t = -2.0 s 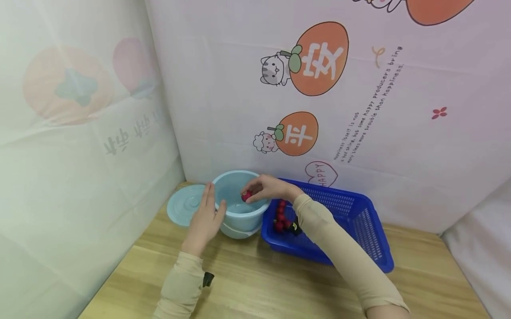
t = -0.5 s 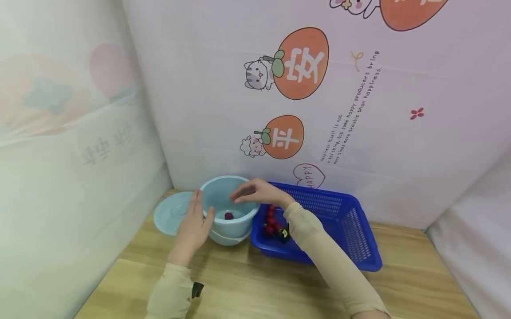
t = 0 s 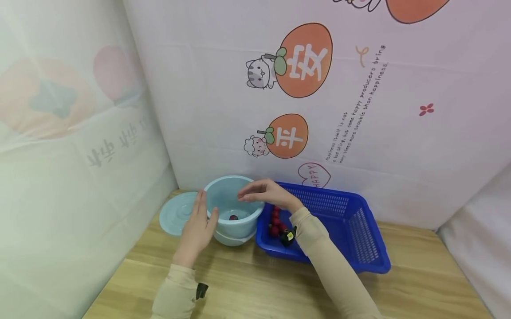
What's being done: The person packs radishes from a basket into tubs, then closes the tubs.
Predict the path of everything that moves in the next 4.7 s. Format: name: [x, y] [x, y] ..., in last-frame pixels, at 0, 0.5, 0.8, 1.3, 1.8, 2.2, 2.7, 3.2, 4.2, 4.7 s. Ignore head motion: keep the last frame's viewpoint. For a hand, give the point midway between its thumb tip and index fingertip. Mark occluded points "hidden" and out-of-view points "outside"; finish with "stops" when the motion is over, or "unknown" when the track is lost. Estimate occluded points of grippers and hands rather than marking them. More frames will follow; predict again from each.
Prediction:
right hand: [247, 197] [248, 196] [250, 196] [257, 189] [280, 189] [296, 194] [293, 199] [290, 206] [288, 221] [286, 224]

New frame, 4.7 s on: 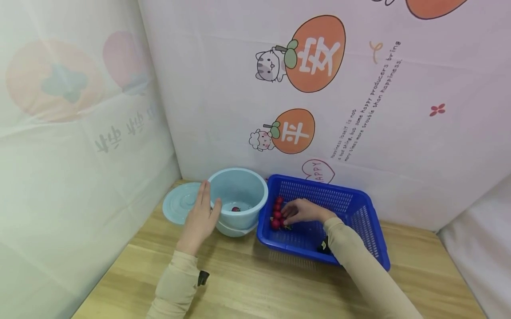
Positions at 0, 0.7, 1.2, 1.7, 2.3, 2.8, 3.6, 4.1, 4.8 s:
red radish: [285, 222] [285, 221] [285, 221] [286, 222] [287, 220] [284, 209] [291, 200] [296, 192] [296, 184]
right hand: [288, 220] [288, 222] [288, 223] [288, 224] [289, 220] [289, 209] [296, 200] [301, 192] [302, 184]

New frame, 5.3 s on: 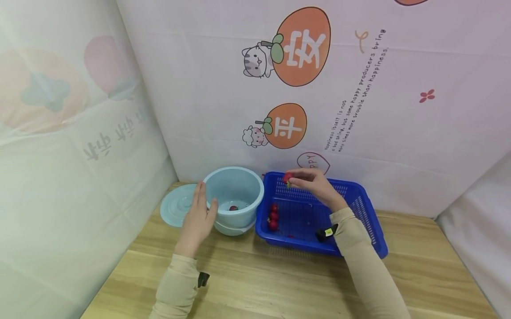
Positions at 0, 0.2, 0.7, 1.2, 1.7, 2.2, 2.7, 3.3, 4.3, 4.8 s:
red radish: [287, 178] [281, 178] [269, 178] [256, 177] [251, 180] [247, 184] [245, 189] [245, 190] hidden hidden
right hand: [294, 178] [288, 178] [276, 177] [263, 176] [258, 179] [253, 185] [250, 190] stops

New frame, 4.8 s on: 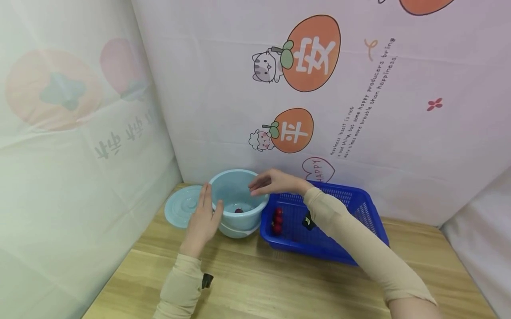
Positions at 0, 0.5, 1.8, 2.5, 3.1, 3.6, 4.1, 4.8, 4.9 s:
right hand: [256, 192] [260, 190] [268, 186] [305, 188] [293, 201] [288, 207] [284, 214] [283, 217] [283, 218]

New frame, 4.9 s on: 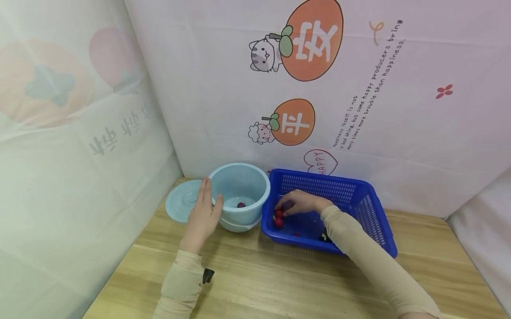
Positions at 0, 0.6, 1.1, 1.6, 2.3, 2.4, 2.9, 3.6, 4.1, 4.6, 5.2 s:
red radish: [279, 214] [281, 215] [283, 217] [282, 213] [285, 189] [287, 184] [301, 167] [302, 168] [296, 169] [279, 173] [248, 178]
right hand: [284, 213] [285, 215] [284, 219] [284, 215] [289, 191] [291, 185] [306, 167] [309, 167] [301, 169] [284, 171] [254, 178]

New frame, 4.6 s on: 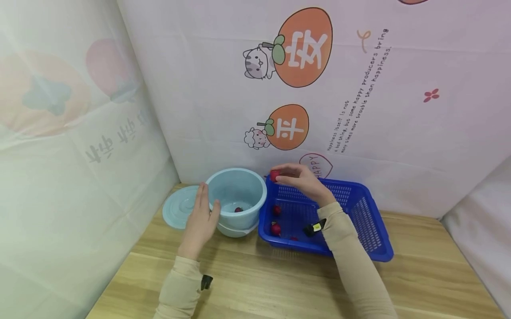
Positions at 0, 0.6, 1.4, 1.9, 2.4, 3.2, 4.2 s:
red radish: [275, 176] [245, 182] [244, 185] [242, 189] [241, 193] [241, 196] hidden
right hand: [280, 175] [250, 182] [248, 185] [246, 189] [244, 194] stops

